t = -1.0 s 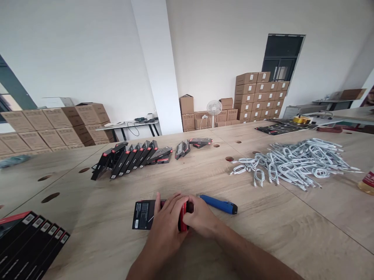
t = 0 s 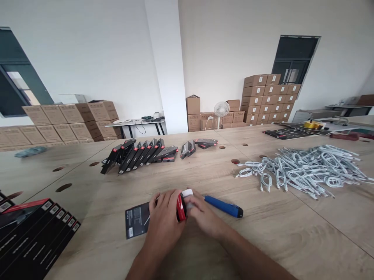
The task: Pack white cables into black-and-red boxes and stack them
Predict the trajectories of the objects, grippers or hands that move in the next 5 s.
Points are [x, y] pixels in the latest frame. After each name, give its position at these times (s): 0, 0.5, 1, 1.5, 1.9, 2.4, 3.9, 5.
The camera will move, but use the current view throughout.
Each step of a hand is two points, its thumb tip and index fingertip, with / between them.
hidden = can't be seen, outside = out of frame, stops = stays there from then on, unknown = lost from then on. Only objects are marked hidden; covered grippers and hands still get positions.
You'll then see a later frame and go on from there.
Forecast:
black-and-red cable box: [155, 215] [149, 224] [149, 233] [151, 225] [160, 218] hidden [191, 221] outside
blue utility knife: [223, 206] [223, 206] [223, 206] [223, 206] [223, 206] [223, 206] hidden [214, 200]
coiled white cable: hidden [189, 203] [208, 175] [245, 183] stops
left hand: [177, 211]/[183, 193] [171, 218]/[179, 193] [177, 228]/[179, 200] [177, 218]/[176, 188] [186, 216]/[183, 186] unknown
right hand: [191, 208]/[184, 205] [202, 199]/[198, 194] [224, 175]/[223, 177] [201, 189]/[195, 188] [192, 197]/[188, 192] [187, 218]/[188, 193] [199, 206]/[194, 207] [217, 203]/[222, 204]

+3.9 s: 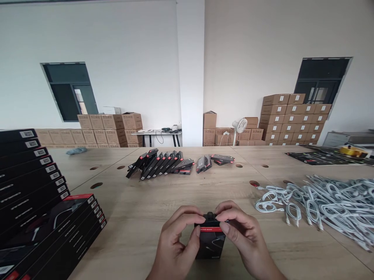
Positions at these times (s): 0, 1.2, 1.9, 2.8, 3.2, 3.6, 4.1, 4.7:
black-and-red cable box: [210, 238] [48, 215] [42, 219] stops
black-and-red cable box: hidden hidden hidden [177, 155] [181, 167] [203, 193] [220, 242] [190, 211]
blue utility knife: hidden [232, 221] [234, 215] [233, 209] [232, 209] [237, 216] [232, 214] [228, 212]
left hand: [196, 226]/[206, 224] [51, 237]/[70, 198] [53, 230]/[68, 204] [186, 158]/[186, 154] [163, 170]/[163, 169] [191, 213]/[184, 211] [206, 219]/[232, 244] [180, 201]/[197, 204]
right hand: [222, 222]/[217, 222] [235, 225]/[240, 228] [233, 216]/[237, 221] [234, 214]/[236, 215] [233, 213]/[235, 214] [239, 203]/[235, 203] [234, 212]/[228, 216] [231, 218]/[227, 209]

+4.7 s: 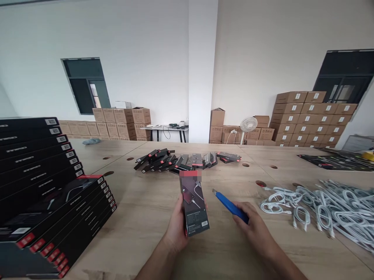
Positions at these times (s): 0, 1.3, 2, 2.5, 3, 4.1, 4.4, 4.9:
black-and-red cable box: [194, 202] [192, 201] [203, 213] [189, 199] [188, 197] [214, 219] [213, 223] [232, 252]
blue utility knife: [231, 207] [215, 219] [217, 214] [222, 211] [211, 222] [238, 209] stops
left hand: [184, 192]/[201, 197] [184, 192]/[202, 200] [192, 198]/[211, 214] [182, 192]/[193, 190] [194, 209]/[189, 188] [206, 206]/[219, 213] [207, 207]/[220, 222] [219, 266]/[239, 255]
right hand: [234, 213]/[230, 204] [223, 228]/[216, 214] [225, 224]/[220, 209] [225, 220]/[222, 207] [214, 235]/[209, 218] [219, 220]/[230, 231] [231, 213]/[238, 229] [258, 198]/[262, 207]

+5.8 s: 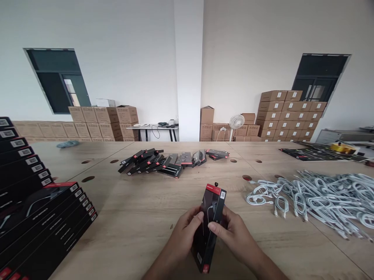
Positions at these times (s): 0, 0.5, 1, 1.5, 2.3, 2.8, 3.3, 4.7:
black-and-red cable box: [209, 226] [197, 225] [178, 210] [180, 221] [190, 241] [183, 218] [177, 198] [172, 220]
clear plastic wrap: [218, 234] [215, 245] [207, 237] [213, 223] [217, 227] outside hidden hidden
left hand: [205, 213]/[209, 209] [199, 214]/[204, 214] [174, 202]/[181, 190] [173, 210]/[190, 200] [184, 240]/[205, 224] unknown
right hand: [209, 223]/[205, 212] [206, 227]/[216, 238] [211, 243]/[224, 247] [224, 208]/[230, 217] [212, 220]/[214, 238] outside unknown

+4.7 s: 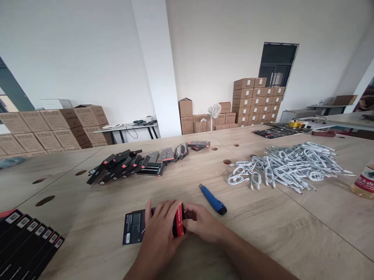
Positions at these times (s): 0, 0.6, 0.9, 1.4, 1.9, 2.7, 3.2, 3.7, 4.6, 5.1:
black-and-red cable box: [154, 223] [157, 222] [157, 222] [149, 227] [146, 226] [136, 244] [136, 244] [139, 242] [161, 229] [157, 220]
coiled white cable: hidden hidden hidden hidden hidden [182, 212] [234, 174] hidden hidden hidden
left hand: [181, 225]/[184, 203] [181, 229]/[190, 205] [181, 226]/[189, 204] [172, 223]/[179, 203] [171, 219]/[176, 198] [168, 233]/[171, 203] [169, 228]/[169, 200] [169, 224]/[170, 197] [180, 231]/[183, 202] [173, 216]/[148, 201]
right hand: [184, 226]/[174, 220] [186, 226]/[177, 217] [187, 219]/[181, 215] [182, 220]/[179, 203] [180, 212]/[175, 216] [195, 200]/[194, 202] [220, 177]/[218, 170] [209, 184]/[203, 183] [185, 215]/[184, 215] [190, 205]/[185, 202]

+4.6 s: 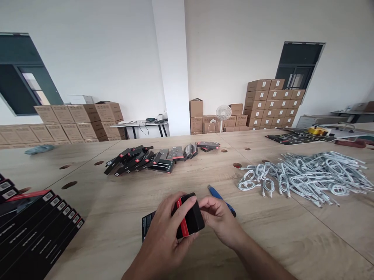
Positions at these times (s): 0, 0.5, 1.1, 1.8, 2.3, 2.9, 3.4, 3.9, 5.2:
black-and-red cable box: [13, 210] [13, 210] [13, 210] [13, 210] [13, 210] [13, 210] [13, 210] [13, 210] outside
black-and-red cable box: [172, 222] [169, 213] [182, 222] [186, 228] [188, 236] [187, 241] [186, 242] [187, 239] outside
left hand: [190, 227]/[195, 199] [184, 211]/[162, 194] [171, 208]/[173, 202] [173, 220]/[176, 210] [170, 228]/[181, 223] [167, 236]/[178, 229] [169, 237]/[178, 229] [165, 239]/[174, 231] outside
right hand: [197, 212]/[195, 212] [202, 203]/[197, 199] [200, 214]/[194, 199] [203, 217]/[203, 204] [201, 223]/[197, 219] [203, 233]/[190, 224] [204, 229]/[191, 226] [200, 240]/[192, 225] [215, 201]/[213, 195]

